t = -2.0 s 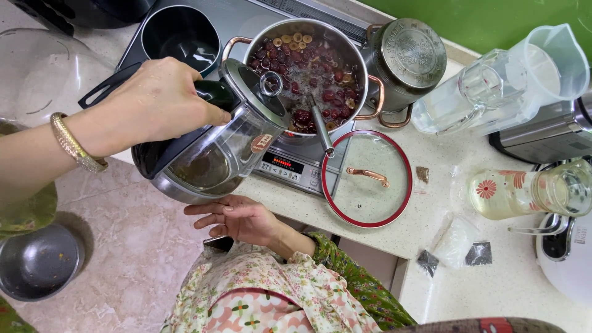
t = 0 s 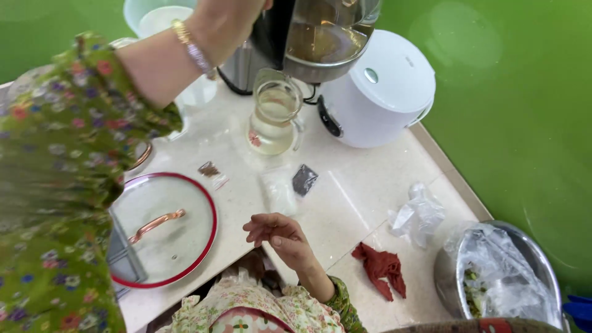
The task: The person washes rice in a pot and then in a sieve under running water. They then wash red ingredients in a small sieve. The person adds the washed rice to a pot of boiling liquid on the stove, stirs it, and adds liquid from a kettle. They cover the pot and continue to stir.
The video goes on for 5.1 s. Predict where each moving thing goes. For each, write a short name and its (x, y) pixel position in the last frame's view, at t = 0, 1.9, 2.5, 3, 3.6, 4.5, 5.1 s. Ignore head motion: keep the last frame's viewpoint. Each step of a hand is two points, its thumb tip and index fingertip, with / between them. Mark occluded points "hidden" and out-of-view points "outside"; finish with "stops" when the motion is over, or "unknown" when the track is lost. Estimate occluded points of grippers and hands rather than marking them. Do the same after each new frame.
glass electric kettle with black handle: hidden (322, 53) (312, 36) stops
right hand: (273, 241)/(254, 220) (323, 198)/(310, 182) (191, 253)/(175, 230) (4, 300)/outside outside outside (1, 231)/(14, 239)

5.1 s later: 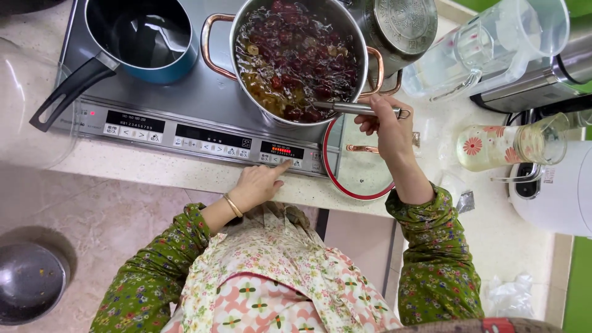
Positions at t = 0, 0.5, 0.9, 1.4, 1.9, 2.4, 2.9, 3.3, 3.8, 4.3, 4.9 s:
steel ladle: (340, 107) (340, 75) (335, 68) (353, 98) (341, 112) (342, 81) (361, 76) (374, 101) (404, 119) (529, 122) (499, 116)
glass pot lid with red rim: (363, 151) (363, 151) (363, 151) (363, 151) (363, 151) (363, 151) (363, 151) (363, 151) (358, 152) (382, 161) (312, 62)
left hand: (281, 183)/(290, 160) (280, 185)/(290, 159) (277, 185)/(288, 159) (278, 185)/(289, 159) (277, 183)/(288, 160) (275, 183)/(276, 159) (271, 172)/(278, 149) (312, 172)/(323, 148) (364, 164)/(370, 157) (400, 166)/(389, 162) (344, 52)/(334, 48)
right hand: (374, 97)/(358, 104) (404, 87)/(383, 89) (358, 110)/(367, 91) (359, 111)/(362, 99) (372, 97)/(359, 104) (402, 88)/(384, 90) (368, 136)/(381, 123) (373, 167)/(385, 157) (386, 184)/(398, 176) (521, 203)/(519, 182) (497, 172)/(486, 155)

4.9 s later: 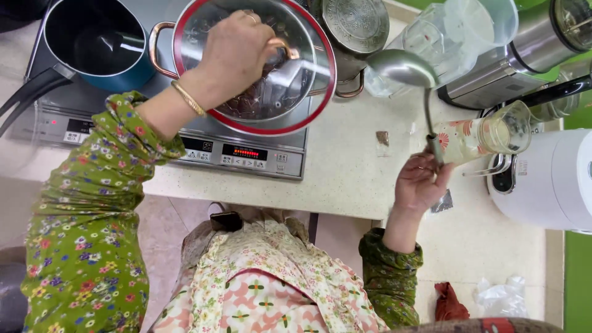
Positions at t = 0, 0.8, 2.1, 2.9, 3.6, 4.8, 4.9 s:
steel ladle: (426, 100) (347, 100) hidden (326, 88) stops
glass pot lid with red rim: (254, 63) (247, 56) hidden (233, 48) stops
dark red cloth: (450, 302) (450, 302) (450, 302) (376, 191) (318, 119) (317, 177) (316, 177)
left hand: (275, 49)/(265, 45) (259, 48)/(253, 37) (324, 246)/(334, 244) (291, 183)/(296, 176) (236, 174)/(238, 165) (259, 211)/(267, 204) (255, 210)/(263, 203)
right hand: (454, 164)/(442, 148) (384, 134)/(372, 131) (408, 313)/(433, 332) (371, 202)/(381, 193) (296, 118)/(299, 101) (322, 184)/(335, 173) (322, 182)/(335, 173)

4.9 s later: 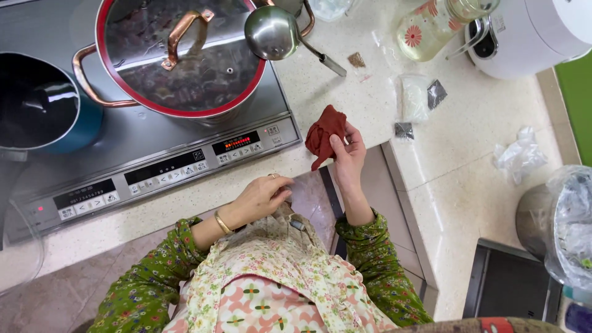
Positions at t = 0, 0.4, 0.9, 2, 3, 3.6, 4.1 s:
dark red cloth: (326, 134) (293, 108) (303, 74) (300, 71) (145, 136) (268, 125) (323, 106)
left hand: (288, 193)/(292, 183) (251, 177)/(242, 149) (246, 180)/(228, 151) (243, 180)/(228, 152) (187, 209)/(177, 196) (240, 198)/(239, 184) (302, 212)/(311, 200)
right hand: (334, 135)/(341, 121) (275, 132)/(276, 104) (270, 81)/(278, 53) (268, 80)/(275, 53) (152, 169)/(126, 149) (277, 143)/(263, 134) (335, 193)/(337, 180)

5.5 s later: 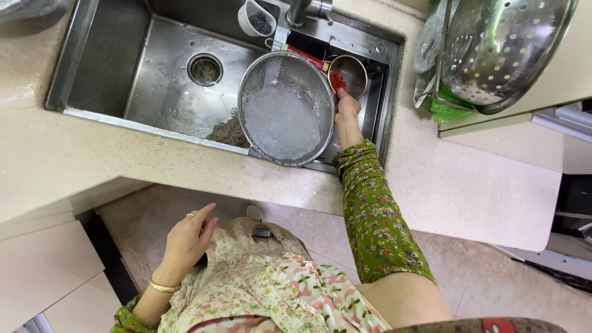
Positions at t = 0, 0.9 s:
small sieve with red handle: (347, 77) outside
left hand: (215, 221)/(213, 205) (129, 244)/(69, 223)
right hand: (339, 87)/(336, 87) (196, 156)/(192, 154)

